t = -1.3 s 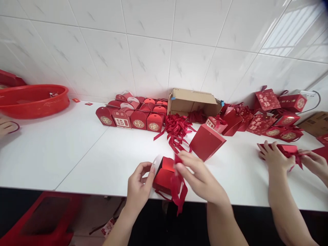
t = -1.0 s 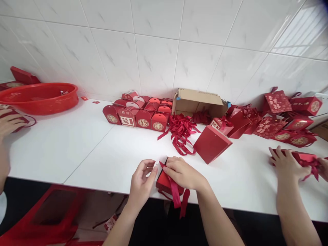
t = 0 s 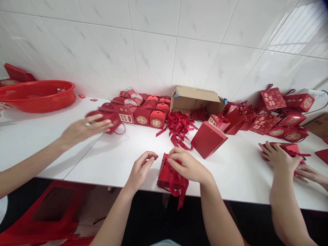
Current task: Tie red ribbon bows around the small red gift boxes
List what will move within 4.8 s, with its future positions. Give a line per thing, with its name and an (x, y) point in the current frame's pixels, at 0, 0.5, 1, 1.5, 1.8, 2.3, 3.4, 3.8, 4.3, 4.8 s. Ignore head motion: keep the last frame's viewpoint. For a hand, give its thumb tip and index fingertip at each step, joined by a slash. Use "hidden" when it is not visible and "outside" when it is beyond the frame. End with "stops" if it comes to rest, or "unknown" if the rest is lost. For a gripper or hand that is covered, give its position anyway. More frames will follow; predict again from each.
red satin ribbon: (174, 179) (175, 179) (161, 163) (175, 168) (174, 170) (174, 165) (174, 162) (173, 161) (174, 161) (177, 165)
left hand: (154, 158)/(158, 159) (163, 159)/(163, 162) (130, 163)/(129, 166) (165, 162)/(161, 165) (164, 166)/(153, 169) (161, 157)/(155, 156) (158, 173)/(156, 162) (146, 162)/(145, 162) (131, 156)/(130, 156) (145, 136)/(141, 132)
right hand: (170, 160)/(174, 171) (166, 163)/(168, 171) (195, 163)/(193, 166) (184, 174)/(185, 177) (187, 174)/(192, 179) (192, 163)/(198, 163) (190, 169)/(183, 166) (202, 164)/(199, 166) (211, 161)/(212, 161) (223, 144)/(219, 139)

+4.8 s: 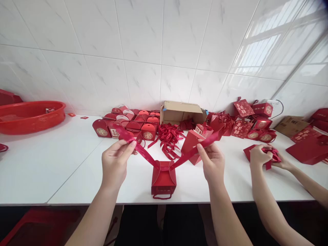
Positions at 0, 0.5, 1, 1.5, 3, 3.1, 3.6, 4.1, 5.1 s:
small red gift box: (163, 179) (163, 179) (163, 179) (163, 179) (165, 177) (164, 176) (166, 176) (165, 177) (170, 177)
red satin ribbon: (164, 167) (165, 170) (166, 168) (167, 155) (165, 170) (163, 170) (166, 170) (165, 171) (172, 166)
left hand: (136, 144)/(133, 142) (149, 139)/(149, 138) (160, 139)/(161, 142) (168, 147)/(167, 146) (155, 168)/(154, 167) (159, 169)/(158, 166) (160, 170)/(154, 167) (159, 171)/(146, 175) (170, 164)/(170, 161)
right hand: (199, 146)/(198, 143) (189, 139)/(186, 142) (182, 134)/(182, 134) (174, 148)/(168, 146) (176, 175)/(175, 160) (168, 179)/(168, 160) (174, 168)/(175, 166) (175, 168)/(184, 174) (177, 169)/(174, 162)

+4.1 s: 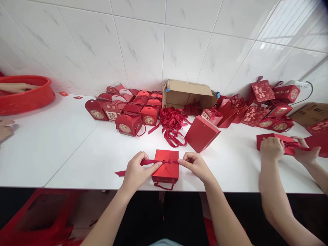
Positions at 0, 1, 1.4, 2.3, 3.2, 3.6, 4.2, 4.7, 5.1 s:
small red gift box: (166, 167) (172, 170) (168, 169) (162, 171) (163, 170) (164, 171) stops
red satin ribbon: (166, 161) (174, 158) (171, 158) (167, 157) (164, 160) (165, 162) (170, 163) (170, 163) (166, 164)
left hand: (159, 161)/(145, 165) (172, 156)/(173, 153) (159, 157)/(157, 149) (165, 137)/(163, 135) (162, 162)/(160, 164) (162, 160)/(161, 157) (164, 162)/(167, 161) (164, 162)/(166, 162) (159, 160)/(163, 163)
right hand: (178, 159)/(187, 165) (181, 163)/(177, 153) (176, 158)/(172, 159) (167, 157)/(164, 167) (168, 162)/(163, 162) (167, 162)/(163, 166) (181, 161)/(178, 151) (180, 163)/(177, 157) (174, 160)/(166, 159)

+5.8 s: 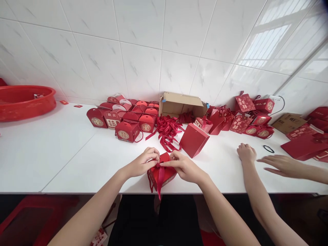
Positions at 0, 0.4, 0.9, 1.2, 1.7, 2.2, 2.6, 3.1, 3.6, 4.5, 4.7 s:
small red gift box: (161, 173) (162, 172) (162, 172) (162, 172) (161, 173) (162, 175) (163, 177) (163, 176) (163, 176) (172, 170) (188, 154)
red satin ribbon: (160, 167) (162, 165) (164, 167) (167, 167) (166, 167) (166, 168) (166, 169) (168, 169) (169, 170) (173, 164) (190, 146)
left hand: (157, 161)/(158, 167) (160, 161)/(157, 164) (165, 162)/(157, 165) (165, 163)/(155, 166) (164, 162)/(155, 166) (166, 168)/(161, 168) (164, 167)/(159, 168) (165, 167)/(157, 169) (167, 168)/(165, 171) (169, 159)/(165, 152) (165, 160)/(161, 151)
right hand: (174, 165)/(160, 165) (170, 169)/(159, 171) (174, 168)/(161, 174) (174, 164)/(172, 165) (174, 163)/(171, 163) (172, 162)/(172, 164) (174, 163)/(174, 165) (175, 164)/(174, 166) (176, 165)/(176, 167) (177, 183)/(180, 154) (191, 162)/(197, 144)

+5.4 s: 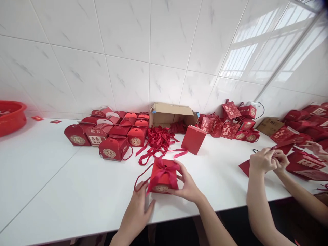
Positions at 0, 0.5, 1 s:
small red gift box: (163, 177) (212, 170) (185, 155)
red satin ribbon: (166, 169) (221, 162) (190, 147)
red satin ribbon: (179, 153) (179, 153) (165, 157)
left hand: (152, 198)/(150, 180) (182, 181)/(183, 167) (170, 180)/(168, 167)
right hand: (170, 190)/(174, 161) (217, 177)/(225, 166) (188, 160)/(197, 148)

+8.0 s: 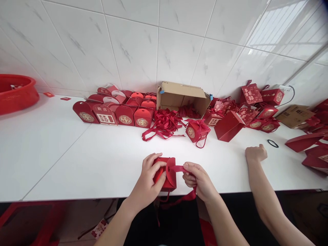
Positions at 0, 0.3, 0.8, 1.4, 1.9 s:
small red gift box: (165, 174) (165, 173) (164, 179) (162, 179) (160, 181)
red satin ribbon: (179, 169) (176, 170) (178, 181) (194, 180) (159, 172)
left hand: (164, 172)/(169, 167) (164, 172)/(168, 169) (161, 165)/(163, 172) (154, 183)/(150, 180) (144, 178)/(140, 172)
right hand: (184, 165)/(190, 176) (179, 166)/(187, 177) (179, 164)/(176, 158) (234, 168)/(228, 172) (158, 167)/(157, 173)

